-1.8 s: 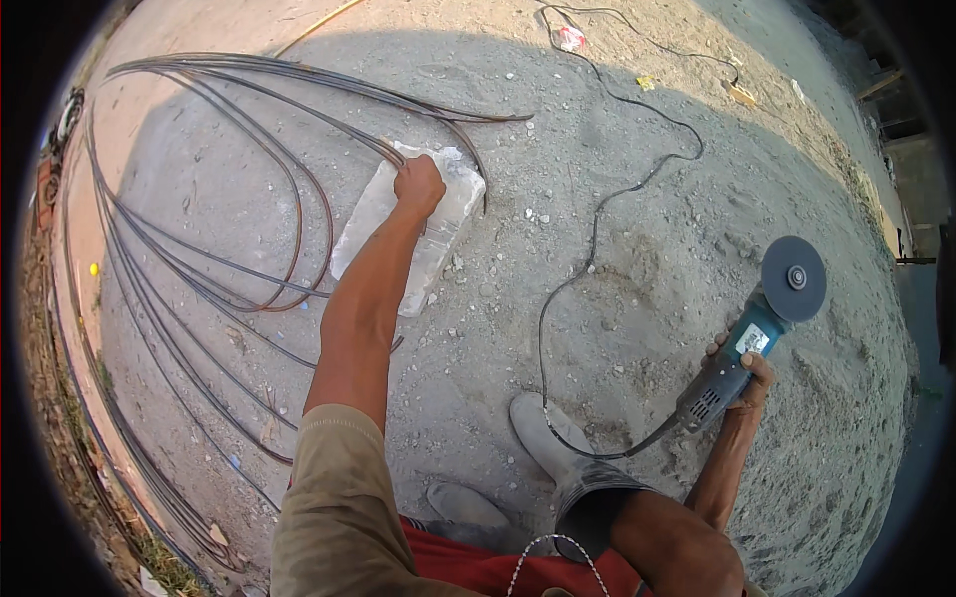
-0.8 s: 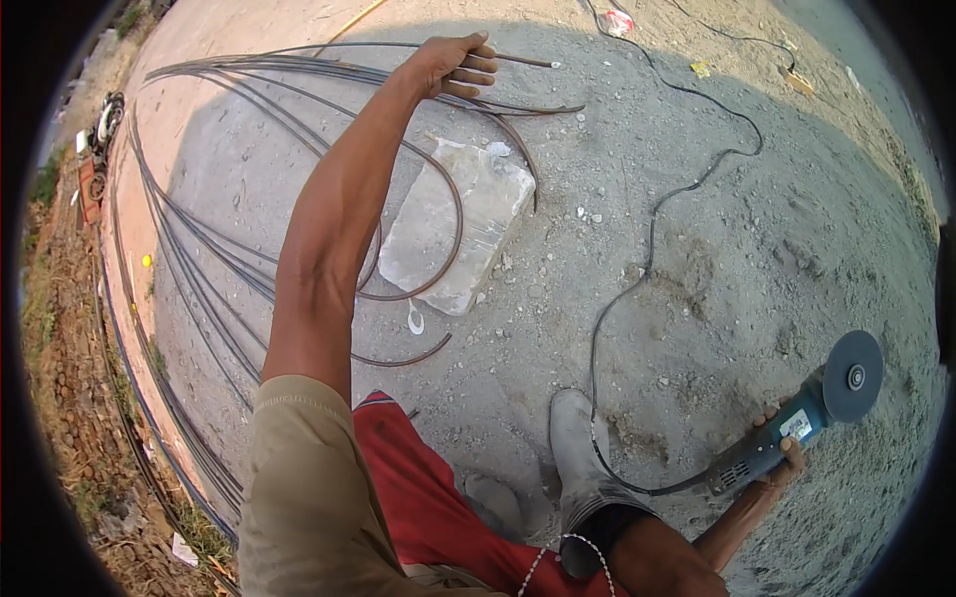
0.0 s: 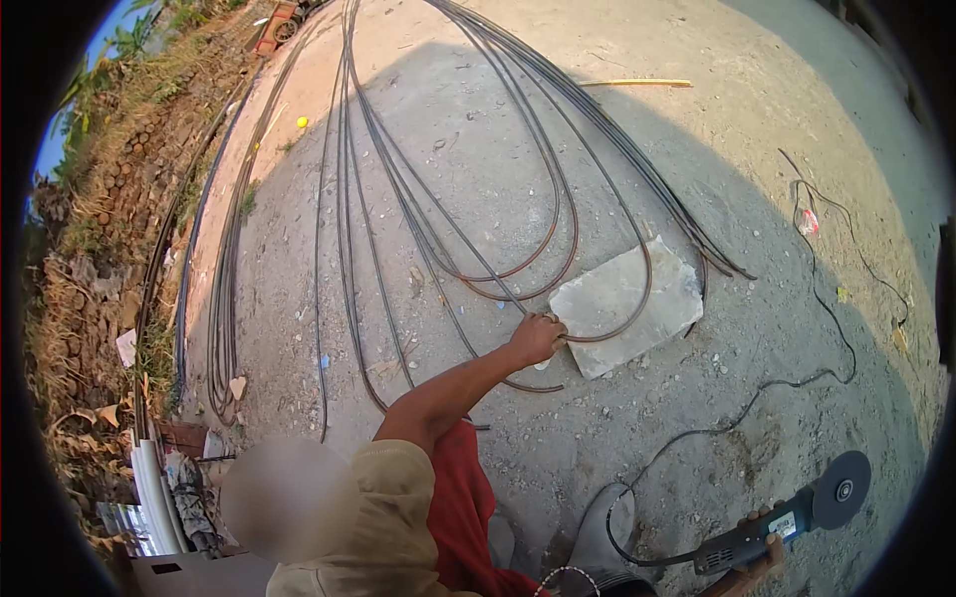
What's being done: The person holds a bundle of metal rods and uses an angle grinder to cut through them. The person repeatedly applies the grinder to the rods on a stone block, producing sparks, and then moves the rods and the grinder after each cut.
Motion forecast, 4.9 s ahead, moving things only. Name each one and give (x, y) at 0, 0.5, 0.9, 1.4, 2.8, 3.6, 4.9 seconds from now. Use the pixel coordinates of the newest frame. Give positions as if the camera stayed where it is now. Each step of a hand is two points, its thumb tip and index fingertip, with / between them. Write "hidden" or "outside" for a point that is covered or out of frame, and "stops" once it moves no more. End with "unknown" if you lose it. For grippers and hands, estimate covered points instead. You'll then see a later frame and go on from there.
teal angle grinder: (787, 529) (783, 510) (807, 484) (798, 395) (757, 386) (755, 444) (679, 325)
left hand: (563, 343)/(561, 335) (564, 334)/(565, 332) (650, 389)/(640, 364) (709, 493)/(709, 425) (682, 443)/(679, 396) (434, 424)/(424, 382) (369, 498)/(362, 432)

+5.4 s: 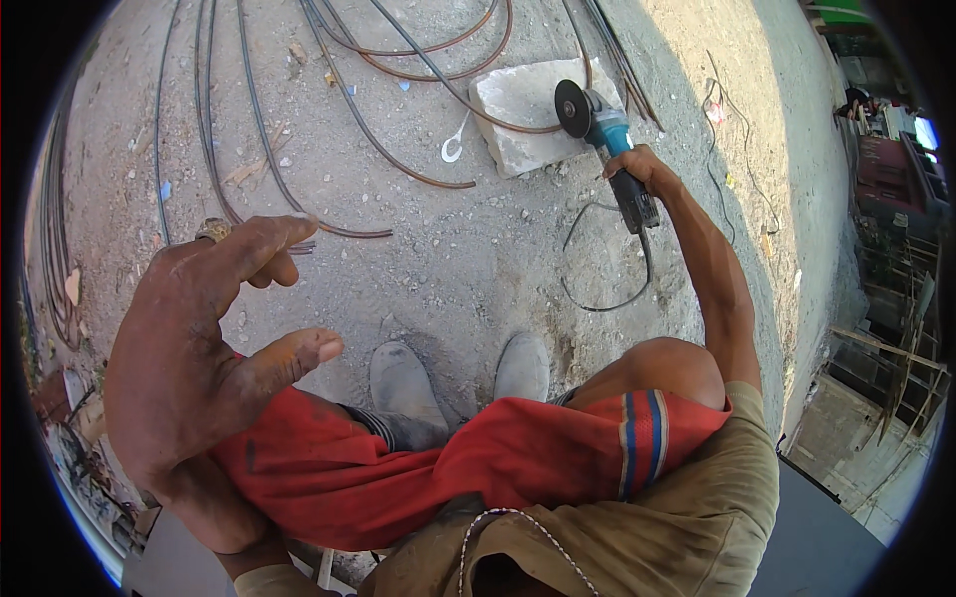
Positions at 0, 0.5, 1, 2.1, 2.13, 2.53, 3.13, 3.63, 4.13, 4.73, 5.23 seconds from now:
left hand: (333, 367)/(297, 222) (330, 366)/(297, 232) (322, 364)/(303, 235) (305, 344)/(318, 240) (300, 339)/(311, 238) (356, 299)/(360, 230) (241, 210)/(230, 182) (216, 282)/(205, 268) (246, 203)/(239, 190) (276, 207)/(273, 196) (300, 193)/(298, 181)
right hand: (609, 171)/(613, 170) (609, 176)/(614, 175) (623, 185)/(625, 180) (620, 178)/(626, 178) (620, 178)/(625, 177) (631, 182)/(635, 179) (610, 168)/(615, 165) (613, 171)/(618, 168) (615, 176)/(620, 174) (614, 169)/(618, 166) (615, 168)/(620, 165)

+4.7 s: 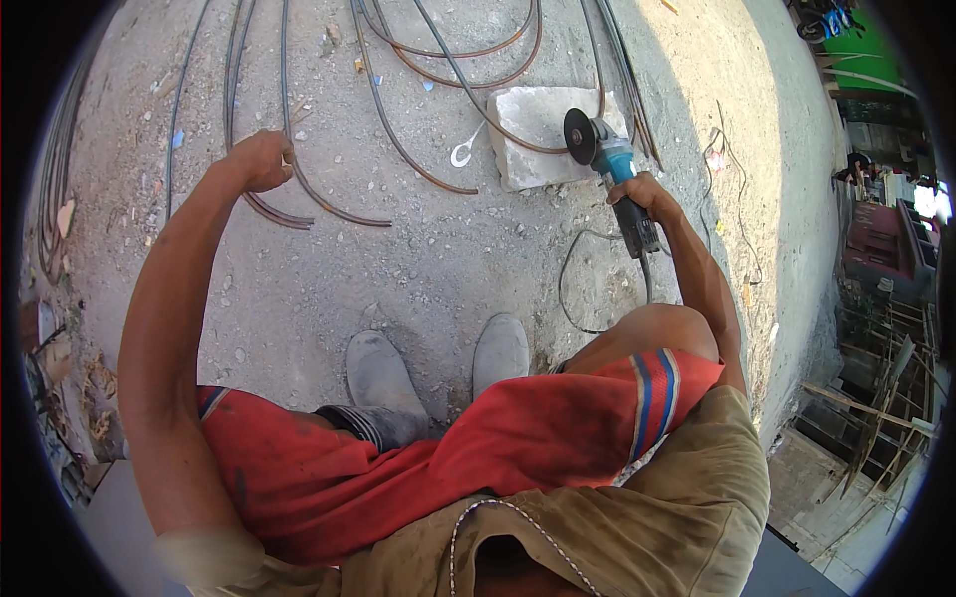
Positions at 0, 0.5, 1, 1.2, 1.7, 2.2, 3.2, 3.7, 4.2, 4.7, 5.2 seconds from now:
left hand: (286, 175)/(284, 165) (312, 166)/(312, 154) (289, 162)/(292, 155) (280, 162)/(287, 157) (272, 166)/(280, 161) (277, 163)/(285, 159) (253, 164)/(265, 161) (248, 169)/(259, 164) (251, 167)/(261, 162) (248, 165)/(258, 161) (241, 168)/(251, 164)

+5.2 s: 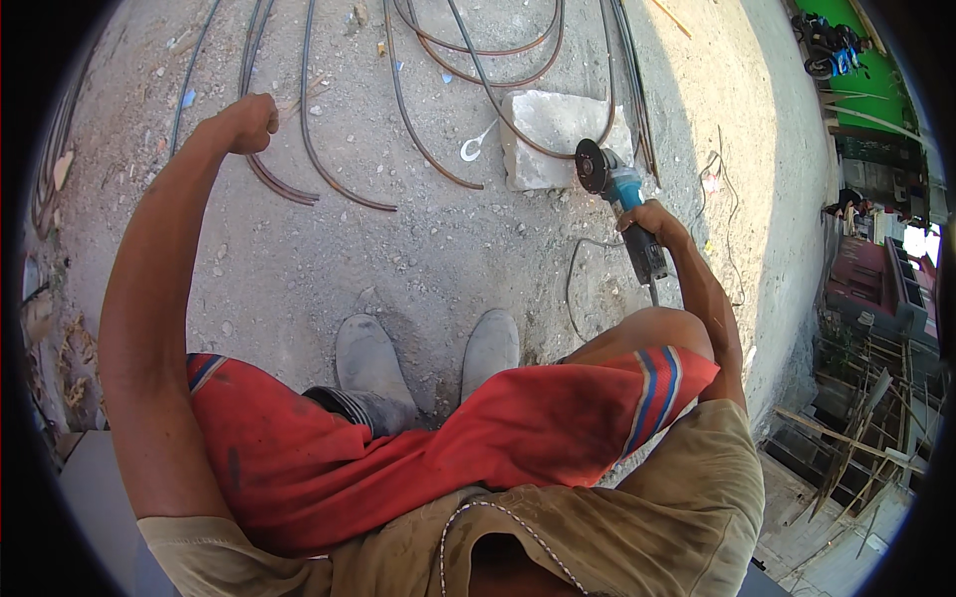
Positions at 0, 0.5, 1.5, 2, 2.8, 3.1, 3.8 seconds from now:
teal angle grinder: (624, 193) (622, 170) (622, 186) (622, 177) (623, 183) (622, 185) (621, 174)
right hand: (623, 223)/(626, 223) (619, 203)/(622, 201) (628, 219)/(625, 217) (619, 209)/(621, 208) (620, 212)/(622, 211) (620, 215)/(621, 214) (620, 204)/(623, 203)

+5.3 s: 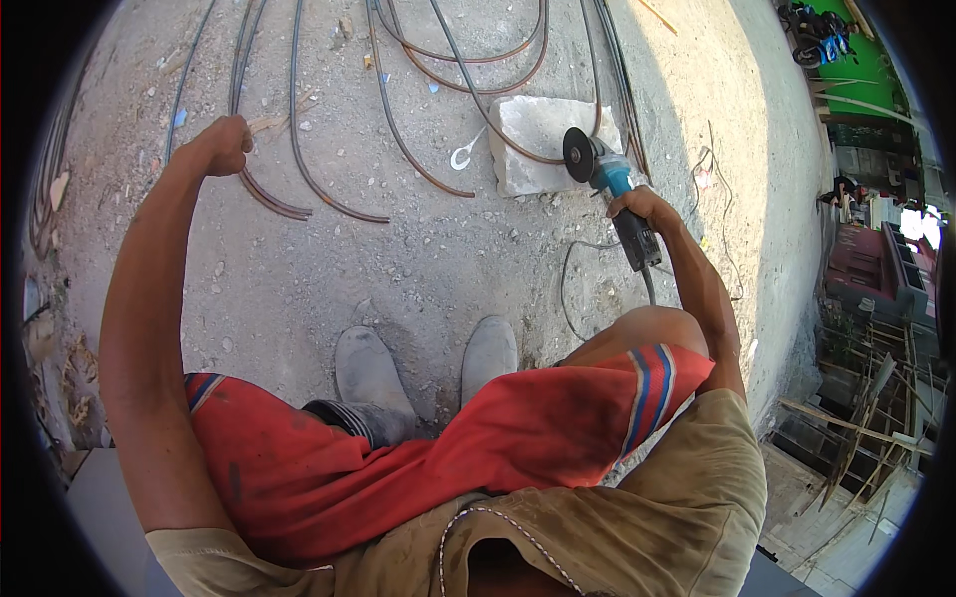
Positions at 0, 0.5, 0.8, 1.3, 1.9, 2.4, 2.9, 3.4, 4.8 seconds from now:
teal angle grinder: (612, 179) (611, 177) (613, 184) (611, 176) (611, 179) (622, 198) (662, 266) (664, 366) (672, 331)
long U-bent metal rod: (545, 160) (545, 160) (545, 160) (545, 160) (545, 160) (545, 160) (545, 160) (544, 138) (370, 156)
left hand: (230, 157)/(239, 151) (231, 157)/(235, 155) (229, 156)/(229, 155) (225, 153)/(221, 153) (223, 153)/(221, 155) (259, 154)/(265, 145) (494, 167)/(488, 152) (476, 60)/(491, 78) (614, 355)/(632, 351)
right hand: (613, 211)/(615, 208) (610, 209)/(613, 207) (614, 216)/(617, 215) (611, 206)/(615, 205) (611, 209)/(614, 210) (613, 226)/(614, 226) (648, 278)/(634, 269) (656, 375)/(650, 354) (667, 330)/(657, 316)

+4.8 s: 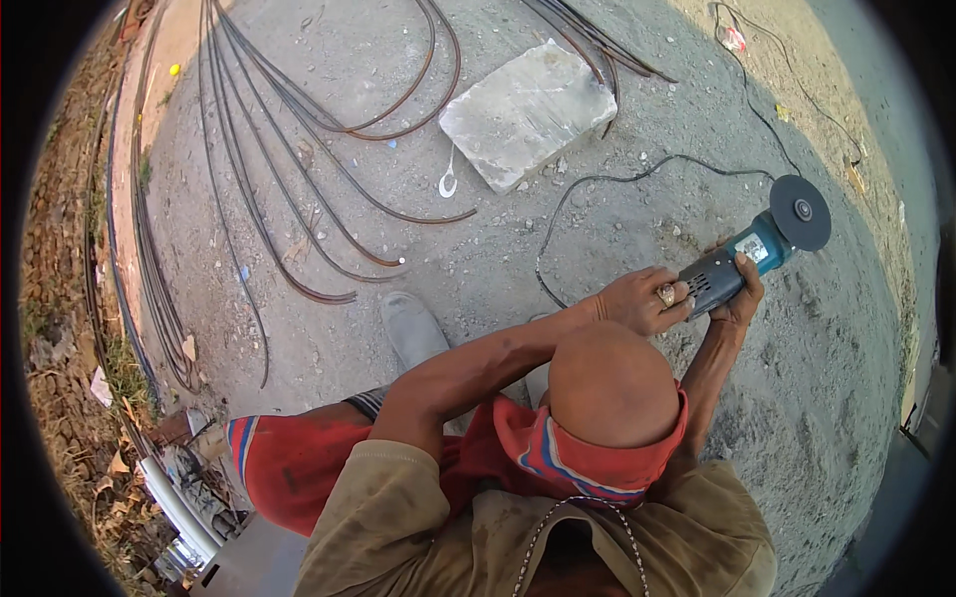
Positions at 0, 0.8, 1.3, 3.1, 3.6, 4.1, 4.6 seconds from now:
teal angle grinder: (751, 252) (740, 318) (742, 332) (732, 324) (743, 318) (722, 296) (727, 305)
pair of U-bent metal rods: (400, 119) (399, 126) (433, 90) (408, 106) (524, 126) (495, 145) (487, 129)
left hand: (668, 317)/(686, 305) (393, 151)/(378, 127) (472, 69)/(478, 84) (393, 128)/(382, 126) (516, 143)/(507, 127) (453, 180)/(432, 166) (459, 136)/(445, 124)
right hand: (740, 255)/(727, 239) (728, 332)/(727, 301) (728, 346)/(727, 311) (715, 339)/(712, 311) (727, 337)/(722, 299) (712, 312)/(706, 279) (714, 324)/(711, 289)

